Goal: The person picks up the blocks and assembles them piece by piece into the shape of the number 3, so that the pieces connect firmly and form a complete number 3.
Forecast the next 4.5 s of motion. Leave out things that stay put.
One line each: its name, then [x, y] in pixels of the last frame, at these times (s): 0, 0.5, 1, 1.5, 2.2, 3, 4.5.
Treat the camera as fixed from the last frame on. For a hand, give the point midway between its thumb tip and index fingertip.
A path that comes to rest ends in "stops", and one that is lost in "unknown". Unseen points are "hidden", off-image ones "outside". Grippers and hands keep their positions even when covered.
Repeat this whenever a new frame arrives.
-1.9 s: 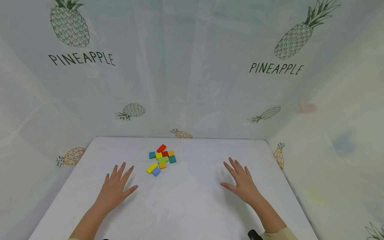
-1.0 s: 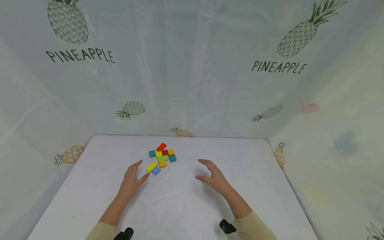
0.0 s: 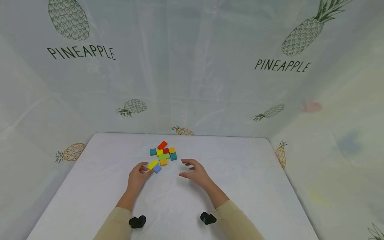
yellow rectangular block: [153, 165] [153, 165] [153, 164] [158, 163] [175, 167] [186, 174] [186, 178]
left hand: [149, 169] [148, 171] [148, 170] [152, 167] [170, 171] [181, 178] [181, 179]
right hand: [181, 169] [178, 169] [177, 169] [177, 168] [188, 170] [193, 176] [192, 177]

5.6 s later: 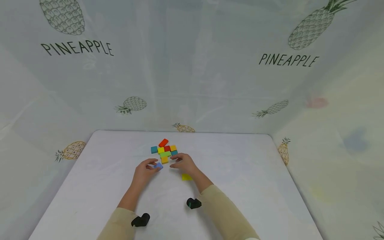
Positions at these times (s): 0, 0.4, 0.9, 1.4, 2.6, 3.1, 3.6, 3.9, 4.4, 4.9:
light blue square block: [158, 167] [158, 167] [158, 167] [158, 167] [177, 165] [189, 167] [198, 170] [200, 173] stops
left hand: [158, 166] [150, 167] [144, 171] [143, 172] [162, 171] [176, 172] [182, 174] [183, 176] stops
right hand: [170, 164] [160, 167] [156, 169] [156, 169] [176, 168] [189, 170] [198, 174] [199, 177] stops

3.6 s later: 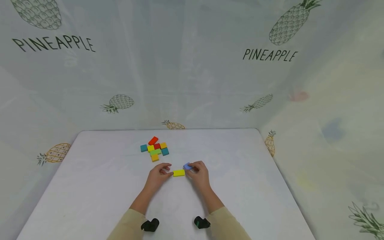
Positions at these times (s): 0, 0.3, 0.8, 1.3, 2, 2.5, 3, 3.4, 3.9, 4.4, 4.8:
left hand: [172, 171] [173, 173] [172, 176] [173, 176] [173, 176] [173, 176] [173, 176] [173, 176] [173, 175] [166, 164] [159, 160]
right hand: [188, 170] [189, 173] [188, 175] [188, 174] [190, 173] [189, 174] [189, 174] [189, 174] [189, 174] [181, 161] [171, 154]

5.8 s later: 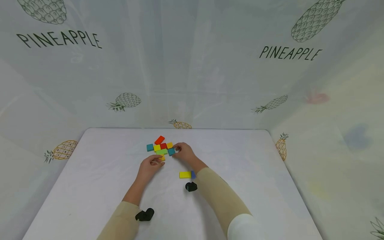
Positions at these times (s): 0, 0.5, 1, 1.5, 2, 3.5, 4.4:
teal square block: [172, 152] [171, 152] [173, 155] [183, 157] [194, 159] [198, 165] [198, 167]
left hand: [163, 162] [162, 162] [165, 162] [172, 165] [180, 170] [180, 177] [180, 177]
right hand: [172, 153] [172, 153] [174, 156] [184, 159] [196, 160] [201, 168] [201, 169]

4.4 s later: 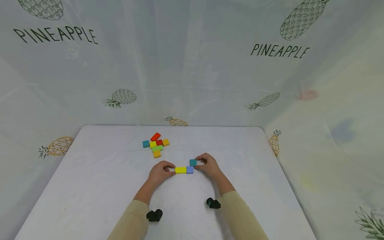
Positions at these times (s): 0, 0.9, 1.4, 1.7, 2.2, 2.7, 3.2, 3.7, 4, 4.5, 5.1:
teal square block: [146, 144] [146, 144] [146, 144] [146, 144] [146, 144] [146, 144] [145, 145] [144, 144] [147, 143] [159, 144] [179, 153]
left hand: [175, 172] [164, 161] [149, 158] [143, 158] [136, 160] [133, 162] [133, 163] [136, 163] [141, 162] [154, 163] [169, 167]
right hand: [195, 165] [181, 156] [162, 152] [155, 149] [146, 149] [142, 148] [144, 147] [144, 146] [147, 145] [161, 146] [181, 155]

